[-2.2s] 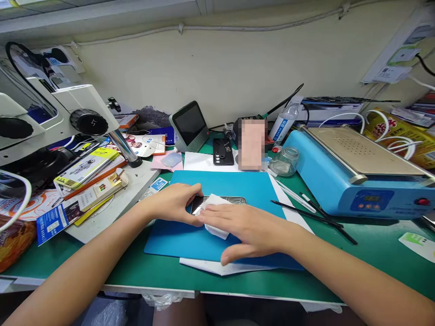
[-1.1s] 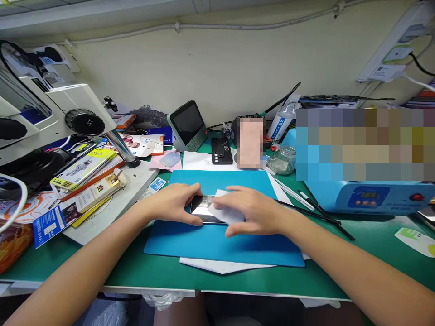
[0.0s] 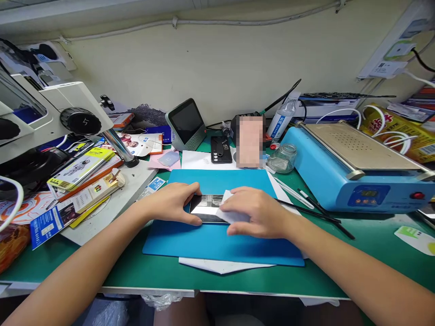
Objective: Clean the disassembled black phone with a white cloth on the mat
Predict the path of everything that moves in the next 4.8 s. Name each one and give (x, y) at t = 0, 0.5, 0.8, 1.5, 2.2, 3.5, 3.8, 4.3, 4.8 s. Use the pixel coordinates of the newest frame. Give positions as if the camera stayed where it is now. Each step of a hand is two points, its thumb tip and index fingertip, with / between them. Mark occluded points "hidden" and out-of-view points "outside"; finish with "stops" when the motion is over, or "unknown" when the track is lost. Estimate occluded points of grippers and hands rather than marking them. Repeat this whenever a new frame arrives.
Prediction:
white cloth: (229, 208) (217, 218) (220, 222) (223, 209) (217, 211) (216, 203) (207, 206) (205, 209) (204, 209)
right hand: (223, 235)/(217, 215) (221, 239)/(213, 218) (221, 234)/(214, 215) (227, 212)/(222, 213) (225, 212)/(221, 213) (224, 222)/(217, 217) (218, 246)/(203, 220) (216, 250)/(198, 215) (219, 244)/(204, 217)

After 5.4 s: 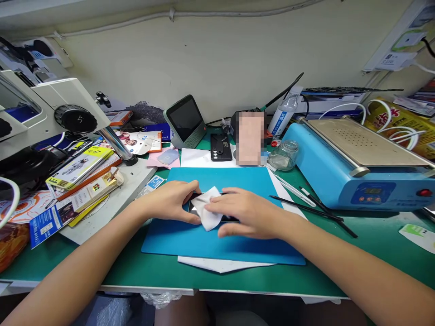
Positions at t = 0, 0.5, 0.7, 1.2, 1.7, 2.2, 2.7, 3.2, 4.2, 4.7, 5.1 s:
white cloth: (207, 208) (224, 208) (228, 209) (230, 213) (239, 196) (246, 184) (245, 193) (254, 192) stops
right hand: (218, 235)/(206, 213) (227, 230)/(220, 213) (230, 221)/(225, 215) (231, 206)/(225, 208) (228, 201)/(233, 192) (236, 188)/(244, 191) (236, 197)/(233, 192) (182, 220)/(196, 198) (181, 236)/(193, 198) (180, 235)/(191, 198) (175, 227)/(191, 195)

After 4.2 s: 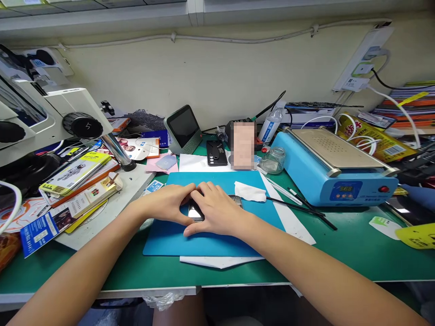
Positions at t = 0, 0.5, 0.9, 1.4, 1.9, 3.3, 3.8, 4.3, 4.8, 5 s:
white cloth: (250, 192) (250, 192) (250, 192) (250, 192) (250, 192) (250, 192) (250, 192) (233, 189) (221, 213) (225, 210)
left hand: (196, 223)/(192, 202) (196, 221)/(196, 200) (197, 226)/(196, 198) (196, 217)/(192, 200) (197, 193)/(192, 193) (203, 203)/(208, 191) (201, 188)/(201, 170) (201, 189)/(201, 171) (202, 194)/(202, 181) (200, 193)/(196, 186)
right hand: (183, 237)/(192, 201) (182, 236)/(191, 200) (178, 228)/(190, 198) (180, 230)/(190, 196) (236, 172)/(238, 177) (230, 201)/(222, 190) (240, 180)/(243, 180) (236, 189)/(237, 194) (230, 215)/(225, 213) (229, 220)/(226, 200)

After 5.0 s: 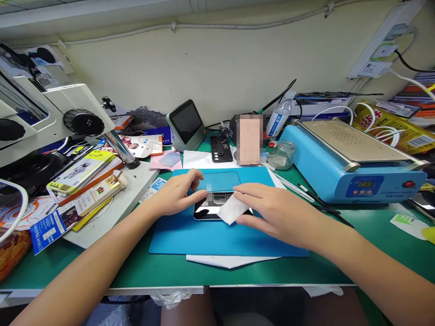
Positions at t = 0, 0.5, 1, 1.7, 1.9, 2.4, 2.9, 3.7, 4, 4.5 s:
white cloth: (232, 209) (226, 207) (217, 207) (212, 220) (230, 219) (236, 211) (199, 207) (226, 206) (190, 212) (227, 205)
left hand: (205, 191)/(201, 184) (200, 185)/(192, 185) (198, 224)/(179, 206) (202, 216)/(183, 207) (201, 223)/(184, 207) (199, 224)/(184, 207) (196, 226)/(186, 206) (199, 223)/(185, 207) (200, 191)/(189, 207) (202, 185)/(185, 207)
right hand: (237, 220)/(233, 198) (225, 241)/(236, 199) (210, 238)/(223, 196) (214, 262)/(214, 211) (232, 257)/(231, 209) (233, 252)/(237, 207) (189, 272)/(203, 201) (221, 261)/(228, 201) (181, 275)/(195, 204) (223, 259)/(231, 201)

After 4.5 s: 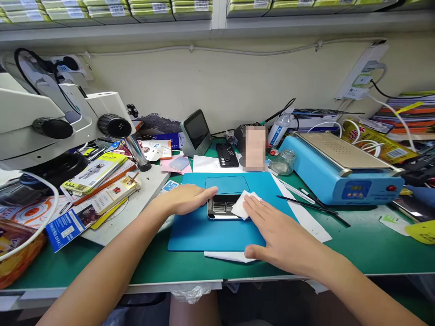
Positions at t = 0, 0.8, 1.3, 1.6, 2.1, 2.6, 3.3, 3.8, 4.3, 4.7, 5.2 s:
white cloth: (242, 205) (242, 204) (236, 215) (231, 201) (235, 216) (212, 209) (209, 206) (237, 206) (236, 217) (215, 204) (242, 204)
left hand: (218, 187)/(200, 207) (217, 188)/(200, 206) (217, 189)/(200, 207) (220, 196)/(202, 208) (222, 211)/(200, 209) (222, 212)/(200, 208) (221, 204)/(203, 209) (220, 201)/(200, 208) (219, 200)/(201, 208) stops
right hand: (241, 253)/(242, 203) (237, 248)/(239, 201) (238, 265)/(234, 211) (224, 240)/(230, 199) (237, 261)/(234, 213) (202, 258)/(209, 207) (193, 246)/(204, 207) (226, 238)/(234, 202) (233, 256)/(236, 212) (208, 236)/(215, 200) (235, 232)/(240, 199)

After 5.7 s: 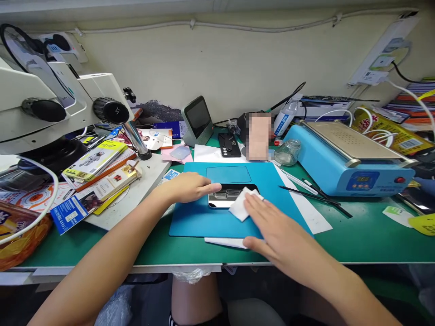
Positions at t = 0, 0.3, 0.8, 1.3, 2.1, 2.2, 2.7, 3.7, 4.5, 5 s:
white cloth: (243, 204) (217, 191) (245, 194) (235, 209) (239, 203) (243, 202) (228, 206) (226, 196) (281, 198) (282, 199)
left hand: (221, 186)/(201, 197) (220, 186)/(203, 197) (221, 186)/(201, 197) (219, 185)/(202, 197) (218, 185)/(203, 197) (218, 185)/(203, 197) (218, 185)/(203, 197) (219, 185)/(201, 196) (220, 186)/(200, 196) (217, 178)/(203, 190)
right hand: (238, 238)/(240, 200) (205, 232)/(216, 188) (240, 227)/(244, 189) (233, 253)/(234, 204) (236, 239)/(237, 200) (237, 236)/(241, 198) (229, 239)/(226, 201) (226, 223)/(225, 193) (292, 208)/(283, 198) (240, 171)/(238, 165)

